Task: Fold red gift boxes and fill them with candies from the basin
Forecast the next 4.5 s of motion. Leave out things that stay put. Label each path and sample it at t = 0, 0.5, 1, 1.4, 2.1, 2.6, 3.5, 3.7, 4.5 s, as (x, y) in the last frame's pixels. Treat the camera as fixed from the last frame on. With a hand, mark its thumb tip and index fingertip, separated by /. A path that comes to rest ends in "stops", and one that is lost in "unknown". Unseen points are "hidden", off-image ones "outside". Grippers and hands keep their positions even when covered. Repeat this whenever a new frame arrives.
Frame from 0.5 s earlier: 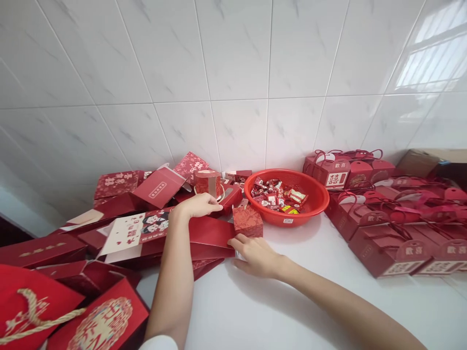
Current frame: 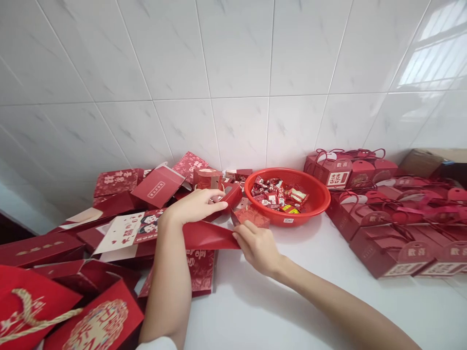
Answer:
plain red gift box with oval window: (210, 235) (301, 263) (304, 280) (288, 275) (281, 272) (286, 278) (287, 272) stops
left hand: (229, 203)/(227, 200) (296, 251)/(296, 229) (295, 268)/(286, 251) (295, 246)/(293, 226) (291, 233)/(290, 229) (291, 239)/(272, 244) (279, 188)/(283, 186) (285, 177)/(284, 178) (298, 196)/(295, 196)
right hand: (238, 233)/(236, 237) (300, 224)/(308, 238) (288, 233)/(300, 236) (297, 255)/(303, 248) (299, 237)/(315, 254) (292, 200)/(300, 208) (293, 177)/(294, 182) (295, 177)/(297, 180) (295, 178)/(297, 179)

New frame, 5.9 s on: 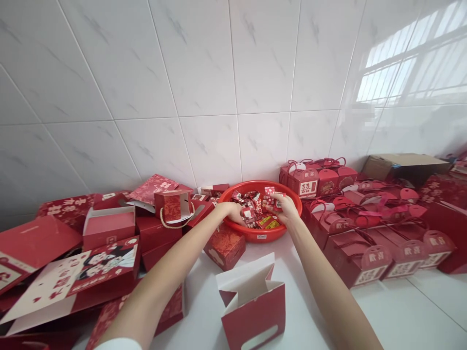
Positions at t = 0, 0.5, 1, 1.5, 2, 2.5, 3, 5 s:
handful of wrapped candies: (271, 198) (272, 199) (269, 200) (282, 195) stops
left hand: (247, 220)/(243, 214) (256, 204)/(254, 205) (255, 195)/(255, 194) (262, 204)/(266, 203) (234, 213)/(238, 214) (245, 204)/(250, 203) (243, 206)/(249, 206) (269, 217)/(268, 215)
right hand: (266, 194)/(271, 193) (269, 193)/(270, 193) (263, 195)/(265, 194) (277, 187)/(281, 190) (278, 190)/(280, 191) (278, 191)/(279, 191) (276, 190)/(278, 191) (273, 190)/(276, 191)

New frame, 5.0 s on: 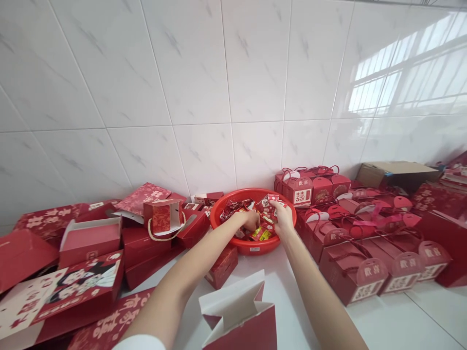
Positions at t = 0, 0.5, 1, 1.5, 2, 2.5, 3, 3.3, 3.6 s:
plain red gift box with oval window: (239, 319) (239, 319) (248, 336) (241, 280) (241, 283) (240, 283) (240, 284) (240, 281) (241, 279)
handful of wrapped candies: (273, 206) (277, 199) (278, 205) (231, 239) (230, 245) (231, 252) (237, 250) hidden hidden
left hand: (264, 227)/(263, 225) (243, 217)/(242, 203) (224, 305)/(229, 314) (215, 270)/(229, 260) (216, 267)/(227, 260) (220, 267)/(230, 255) (221, 267)/(231, 254) (221, 267)/(231, 255) (227, 273)/(232, 254)
right hand: (267, 199)/(271, 201) (270, 190)/(275, 190) (270, 198)/(277, 199) (233, 244)/(225, 242) (227, 240)/(221, 244) (214, 238)/(206, 231) (231, 246)/(236, 245) (236, 247)/(232, 244) (243, 254)/(235, 233)

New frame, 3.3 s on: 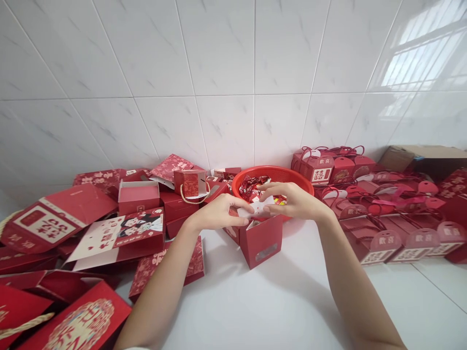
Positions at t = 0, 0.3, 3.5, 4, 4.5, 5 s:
red floral gift box with gold characters: (157, 268) (157, 268) (157, 268) (157, 268) (191, 262) (247, 255)
left hand: (250, 223)/(256, 215) (256, 226)/(257, 215) (254, 221)/(259, 218) (229, 210)/(234, 210) (231, 211)/(238, 208) (251, 226)/(249, 229)

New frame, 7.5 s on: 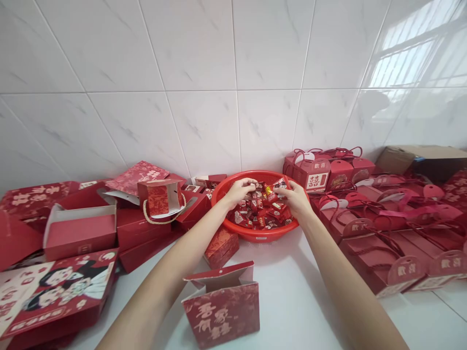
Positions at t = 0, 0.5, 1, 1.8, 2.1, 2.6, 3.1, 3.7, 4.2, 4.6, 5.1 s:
handful of candies with red LOVE packet: (280, 187) (279, 188) (278, 189) (271, 194) (280, 189) (281, 188) (280, 188) (280, 186) (282, 177) (276, 178) (264, 192)
small red and white wrapped candy: hidden hidden hidden hidden hidden hidden hidden hidden (233, 232) (210, 270) hidden
left hand: (260, 188)/(259, 185) (258, 190)/(258, 187) (266, 201)/(264, 195) (265, 191)/(264, 192) (255, 208)/(261, 207) (264, 212)/(255, 217) (254, 216)/(266, 210) (258, 215)/(264, 206) (230, 248)/(237, 228) (205, 279)/(220, 283) (206, 255)/(213, 264)
right hand: (273, 189)/(278, 185) (274, 191)/(275, 187) (273, 190)/(273, 187) (264, 198)/(267, 193) (276, 188)/(279, 183) (274, 187)/(277, 183) (275, 187)/(277, 183) (275, 185)/(279, 182) (273, 176)/(278, 172) (266, 181)/(271, 172) (246, 200)/(257, 187)

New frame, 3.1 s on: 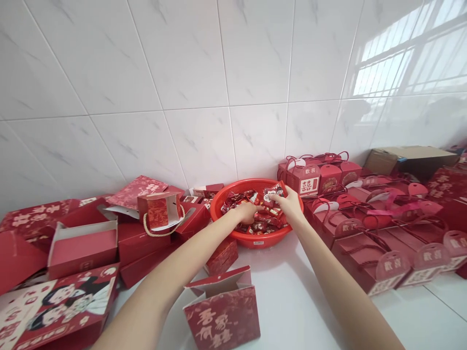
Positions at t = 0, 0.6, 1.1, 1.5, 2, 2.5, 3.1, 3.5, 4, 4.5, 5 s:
red floral gift box with gold characters: (223, 312) (223, 312) (223, 312) (223, 312) (223, 303) (237, 288) (237, 275) (238, 279) (237, 281) (236, 282) (236, 276)
handful of candies with red LOVE packet: (274, 194) (274, 192) (273, 184) (264, 187) (254, 201) (243, 217) (244, 221) (230, 240) (236, 244) (245, 240) hidden
small red and white wrapped candy: hidden hidden (229, 238) (209, 276) hidden hidden hidden hidden hidden hidden hidden
left hand: (251, 223)/(263, 216) (255, 222)/(261, 212) (226, 254)/(233, 235) (205, 285)/(219, 288) (205, 262)/(212, 271) (220, 269)/(237, 248) (221, 261)/(237, 243) (223, 266)/(241, 245) (220, 269)/(242, 241) (219, 270)/(242, 234) (223, 262)/(235, 242)
right hand: (269, 194)/(271, 190) (269, 192)/(272, 189) (264, 185)/(270, 180) (255, 191)/(260, 182) (238, 209)/(248, 196) (231, 227)/(236, 209) (233, 232)/(240, 218) (237, 241)/(231, 235) (240, 244)/(231, 245) (246, 241)/(238, 246) (250, 252)/(252, 239)

